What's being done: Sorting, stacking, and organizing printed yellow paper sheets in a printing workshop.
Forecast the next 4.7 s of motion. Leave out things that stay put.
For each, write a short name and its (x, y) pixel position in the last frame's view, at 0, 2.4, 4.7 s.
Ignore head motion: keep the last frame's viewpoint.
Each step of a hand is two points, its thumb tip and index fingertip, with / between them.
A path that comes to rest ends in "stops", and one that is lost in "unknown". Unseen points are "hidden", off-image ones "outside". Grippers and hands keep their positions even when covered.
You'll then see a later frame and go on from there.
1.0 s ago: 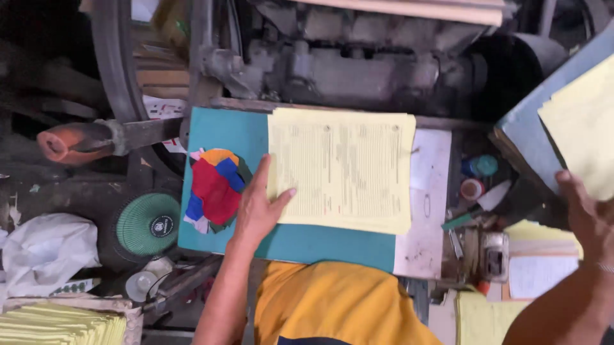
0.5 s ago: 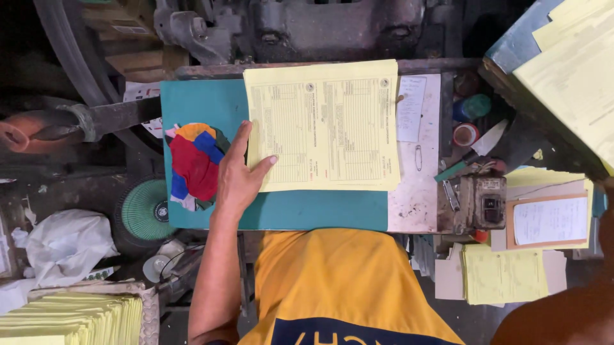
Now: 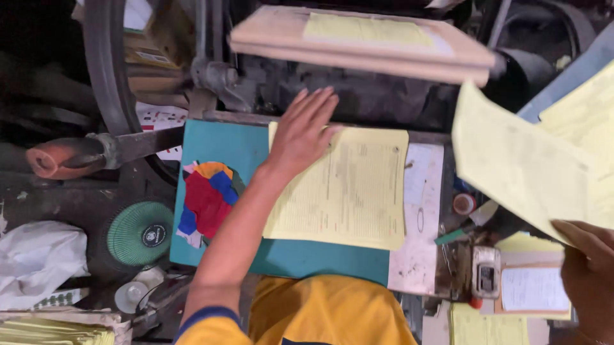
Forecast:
yellow printed sheet: hidden outside (597, 197)
left hand: (336, 126)/(331, 97) (299, 135)/(300, 111) unknown

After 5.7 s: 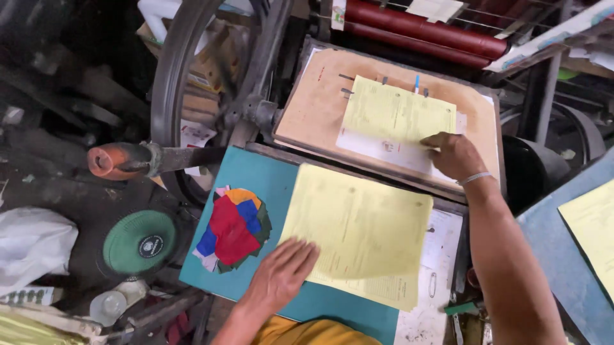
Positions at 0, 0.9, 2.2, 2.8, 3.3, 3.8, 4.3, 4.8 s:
yellow printed sheet: (357, 230) (375, 263) (375, 263) hidden hidden hidden hidden hidden
yellow printed sheet: (398, 115) hidden (361, 209) (368, 243) (368, 243) (368, 243) (368, 243) hidden
yellow printed sheet: hidden outside (402, 113) hidden hidden hidden (393, 150) (353, 235)
yellow printed sheet: hidden hidden hidden (601, 237) (544, 202) (492, 170) (444, 140) (402, 113)
left hand: (303, 265)/(315, 247) (320, 233)/(307, 195) (304, 250)/(317, 235) (316, 253)/(309, 222) (317, 249)/(309, 214) (356, 216)/(355, 193) (364, 166)/(368, 162) (305, 267)/(319, 251)
right hand: (430, 150)/(426, 140) outside (445, 149)/(436, 144) (567, 268)/(593, 266) unknown

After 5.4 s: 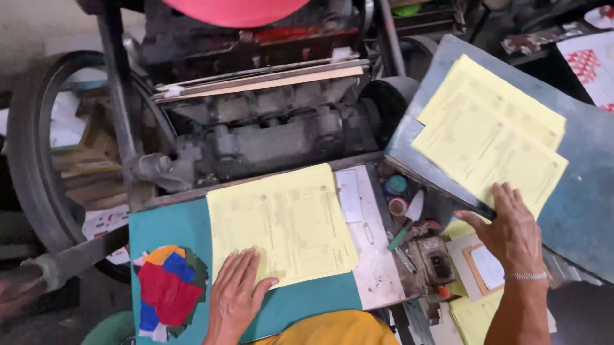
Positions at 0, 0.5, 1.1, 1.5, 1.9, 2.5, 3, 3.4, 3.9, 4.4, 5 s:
yellow printed sheet: hidden hidden (263, 115) (222, 203) (242, 246) (277, 236) (277, 236) (277, 236) (277, 236) hidden hidden
yellow printed sheet: (489, 155) (481, 165) (369, 146) (290, 128) (249, 113) (258, 111) (266, 110) (273, 108) (263, 184) (283, 230) (283, 230)
yellow printed sheet: hidden hidden hidden hidden hidden (485, 170) (470, 161) (379, 167) (273, 109) (281, 224) (281, 224)
yellow printed sheet: hidden hidden hidden hidden hidden hidden hidden hidden hidden (487, 135) (492, 163)
left hand: (274, 280)/(255, 254) (269, 272)/(251, 248) (279, 156)/(257, 127) (214, 238)/(210, 219) (241, 301)/(235, 279) (280, 290)/(255, 264) (258, 258)/(236, 236) (288, 165)/(271, 136) (236, 220)/(234, 204) (259, 294)/(238, 275) (322, 247)/(316, 228)
right hand: (465, 209)/(496, 184) (502, 224)/(502, 219) (430, 174)/(415, 170) (348, 133)/(335, 133) (300, 128)/(286, 116) (513, 233)/(517, 225) (515, 238)/(515, 240) (443, 198)/(432, 197) (333, 117)/(326, 117) (393, 82)/(401, 71) (441, 191)/(451, 167)

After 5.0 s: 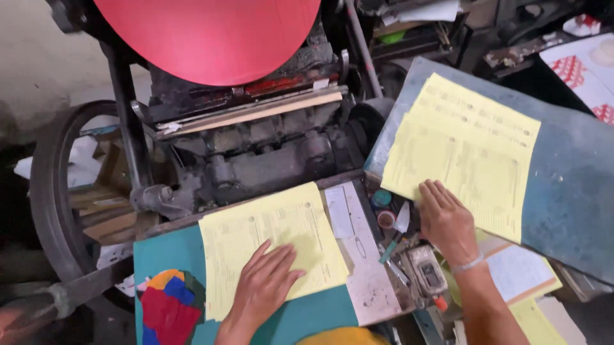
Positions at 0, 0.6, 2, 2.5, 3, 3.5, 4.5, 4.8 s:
press lever with orange handle: (17, 318) (17, 318) (17, 318) (17, 318) (17, 318) (17, 318) outside outside
yellow printed sheet: (456, 177) (386, 190) hidden hidden hidden (245, 173) (250, 256) (250, 256)
yellow printed sheet: hidden hidden (403, 168) (355, 160) (314, 153) (280, 147) hidden hidden
yellow printed sheet: hidden hidden hidden hidden hidden hidden (413, 168) (441, 164)
left hand: (301, 273)/(293, 254) (295, 206)/(294, 188) (224, 305)/(197, 286) (226, 292)/(199, 272) (239, 215)/(227, 198) (240, 200)/(236, 190) outside outside
right hand: (418, 209)/(423, 185) (443, 229)/(432, 221) (373, 207)/(378, 185) unknown

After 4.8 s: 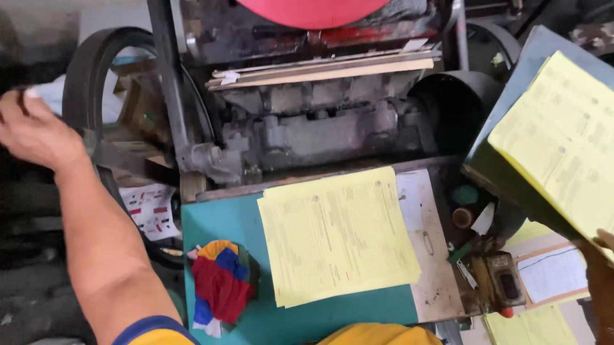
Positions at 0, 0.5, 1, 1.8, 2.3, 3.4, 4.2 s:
press lever with orange handle: (34, 129) (79, 98) (55, 268) stops
yellow printed sheet: hidden hidden (310, 107) (245, 178) (545, 164) (372, 118) (313, 100)
yellow printed sheet: (558, 168) (553, 193) (418, 130) (333, 107) hidden (296, 109) (320, 235)
left hand: (26, 97)/(13, 90) (92, 96)/(68, 73) (307, 162)/(297, 133) (228, 224)/(221, 211) (515, 197)/(522, 185) (316, 154)/(308, 133) (319, 295)/(291, 262)
right hand: (586, 246)/(593, 242) (595, 236)/(586, 222) (476, 153)/(460, 151) (417, 136)/(415, 111) (554, 273)/(593, 247) (442, 148)/(431, 148) (376, 158)/(372, 134)

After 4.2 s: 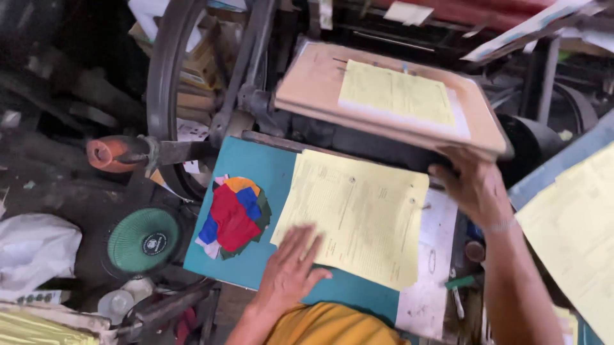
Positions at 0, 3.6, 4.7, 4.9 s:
stack of yellow printed forms: (353, 220) (399, 192) (356, 217) (354, 254)
left hand: (330, 272)/(318, 231) (380, 165)/(382, 166) (306, 219)/(307, 189) (296, 244)/(299, 216)
right hand: (433, 170)/(439, 146) (393, 240)/(399, 233) (428, 256)/(439, 241) (428, 278)/(426, 256)

